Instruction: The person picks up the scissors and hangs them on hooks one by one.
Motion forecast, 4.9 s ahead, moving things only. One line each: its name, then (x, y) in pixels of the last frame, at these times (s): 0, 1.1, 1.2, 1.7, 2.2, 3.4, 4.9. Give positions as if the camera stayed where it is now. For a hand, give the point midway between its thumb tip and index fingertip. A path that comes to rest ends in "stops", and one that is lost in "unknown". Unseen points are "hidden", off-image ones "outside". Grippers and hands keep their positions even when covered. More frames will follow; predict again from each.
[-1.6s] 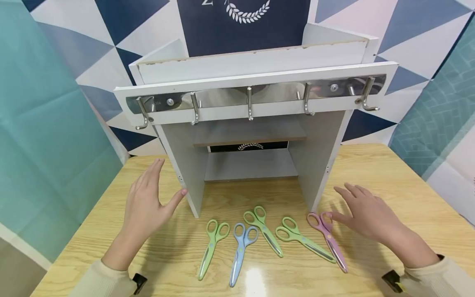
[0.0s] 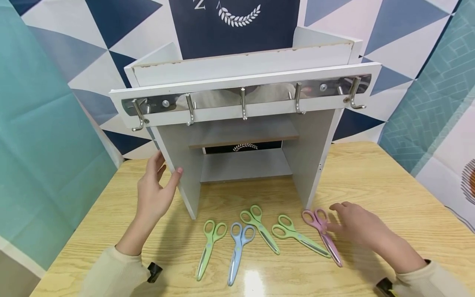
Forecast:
left hand: (179, 158) (183, 159) (183, 160) (184, 162) stops
right hand: (336, 219) (336, 234) (337, 234) (342, 233) (345, 231) (346, 235) (348, 228)

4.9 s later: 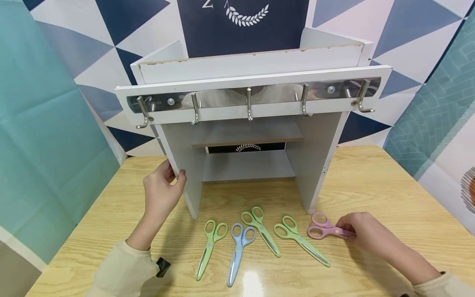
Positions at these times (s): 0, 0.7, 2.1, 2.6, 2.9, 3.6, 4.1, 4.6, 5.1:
pink scissors: (330, 229) (333, 227) (324, 216) (321, 214) (319, 211) (320, 205) (319, 203) (320, 199) (321, 195)
right hand: (351, 234) (354, 237) (340, 232) (337, 229) (335, 226) (334, 221) (332, 219) (332, 215) (332, 210)

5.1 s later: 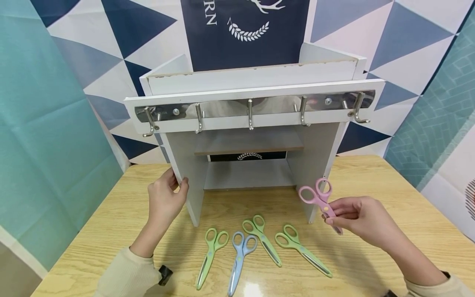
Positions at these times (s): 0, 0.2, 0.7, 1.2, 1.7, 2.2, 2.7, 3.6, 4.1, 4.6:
pink scissors: (322, 203) (322, 201) (322, 190) (326, 183) (330, 176) (334, 168) (346, 158) (354, 144) (354, 142) (351, 138)
right hand: (333, 218) (334, 216) (334, 205) (338, 199) (342, 194) (345, 186) (357, 178) (358, 165) (357, 161) (354, 158)

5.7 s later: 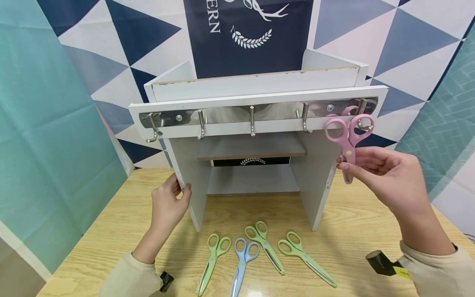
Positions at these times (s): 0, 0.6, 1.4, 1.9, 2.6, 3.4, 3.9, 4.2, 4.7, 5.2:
right hand: (352, 164) (351, 163) (349, 166) (351, 170) (351, 184) (337, 211) (328, 233) (327, 243) (321, 258) (316, 266)

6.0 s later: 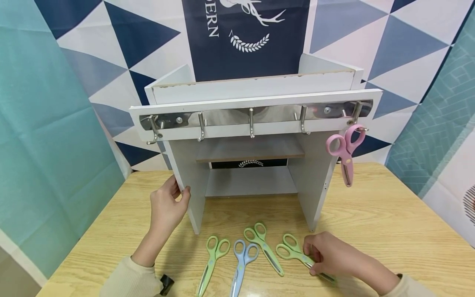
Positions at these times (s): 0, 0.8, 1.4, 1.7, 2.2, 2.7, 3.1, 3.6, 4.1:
green scissors: (301, 257) (303, 256) (303, 253) (302, 250) (301, 243) (300, 236) (299, 231) (298, 226) (297, 221)
right hand: (315, 267) (319, 262) (320, 263) (319, 259) (317, 253) (318, 250) (314, 246) (311, 241) (309, 236)

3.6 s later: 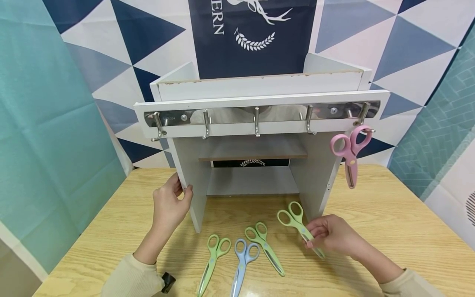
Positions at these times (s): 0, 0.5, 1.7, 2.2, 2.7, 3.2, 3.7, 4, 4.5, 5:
green scissors: (300, 227) (299, 222) (297, 213) (296, 207) (294, 202) (293, 198) (295, 196) (295, 194) (296, 192) (302, 188)
right hand: (313, 242) (311, 237) (307, 227) (306, 221) (304, 215) (304, 210) (305, 209) (306, 208) (308, 207) (312, 205)

